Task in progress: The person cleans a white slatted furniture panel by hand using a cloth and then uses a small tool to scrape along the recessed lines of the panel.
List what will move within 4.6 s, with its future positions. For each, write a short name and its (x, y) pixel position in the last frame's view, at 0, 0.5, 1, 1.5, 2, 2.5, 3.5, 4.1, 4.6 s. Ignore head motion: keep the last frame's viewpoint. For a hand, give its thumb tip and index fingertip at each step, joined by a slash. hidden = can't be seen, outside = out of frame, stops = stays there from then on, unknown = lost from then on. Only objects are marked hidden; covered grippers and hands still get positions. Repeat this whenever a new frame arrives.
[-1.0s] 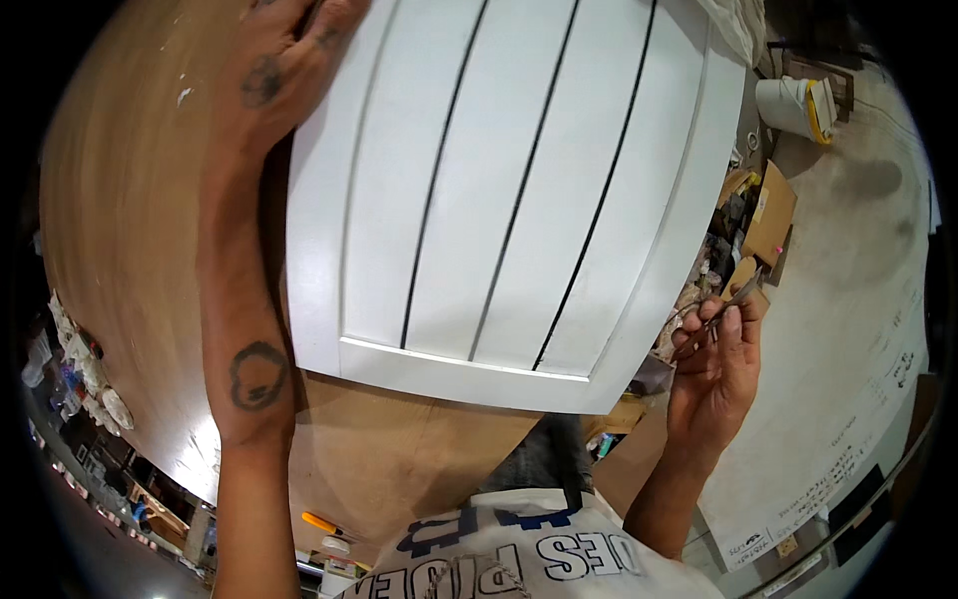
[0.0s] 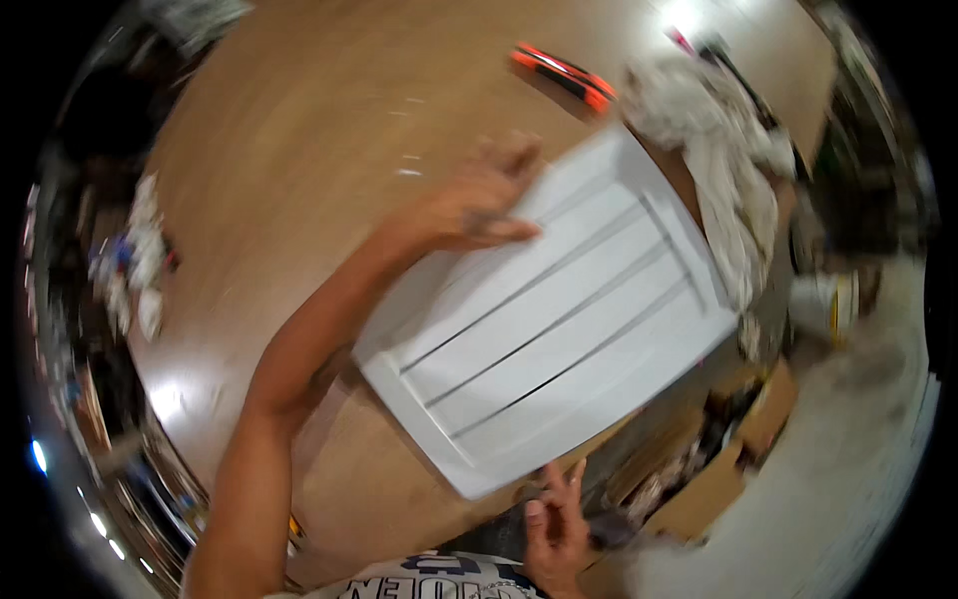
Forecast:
white slatted furniture panel: (554, 311) (419, 318) (423, 308) (437, 339) (416, 365) (407, 373) stops
small metal scraper blade: (642, 379) (617, 334) (572, 267) (445, 292) (326, 319) (345, 347) (315, 318) (318, 314) (311, 307)
left hand: (529, 234)/(539, 161) (397, 274)/(338, 259) (380, 363)/(334, 367) (308, 307)/(275, 298) (274, 311)/(270, 303) (277, 316)/(275, 315) (271, 326)/(271, 319) (275, 318)/(274, 315) (276, 318)/(274, 317)
right hand: (535, 500)/(540, 484) (626, 331)/(617, 319) (586, 278)/(592, 267) (595, 319)/(591, 313) (336, 310)/(328, 313) (349, 336)/(339, 340) (337, 321)/(324, 327) (332, 313)/(322, 317) (319, 299)/(303, 305)

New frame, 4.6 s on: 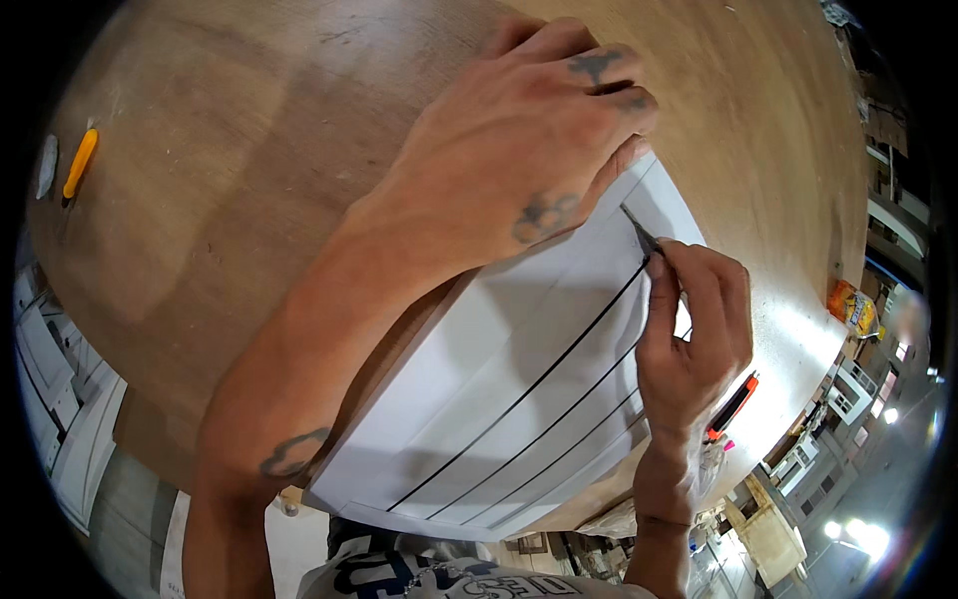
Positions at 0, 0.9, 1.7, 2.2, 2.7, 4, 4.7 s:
white slatted furniture panel: (524, 389) (518, 391) (584, 356) (601, 331) (521, 493) (521, 493) hidden
small metal scraper blade: (647, 241) (624, 237) (680, 370) (691, 404) hidden hidden hidden
left hand: (635, 147)/(632, 130) (639, 145)/(632, 107) (605, 116)/(611, 116) (576, 123)/(578, 116) (364, 349)/(385, 319) unknown
right hand: (658, 264)/(665, 247) (646, 273)/(643, 248) (688, 413)/(699, 402) (683, 417)/(694, 407) (682, 381)/(696, 371) unknown

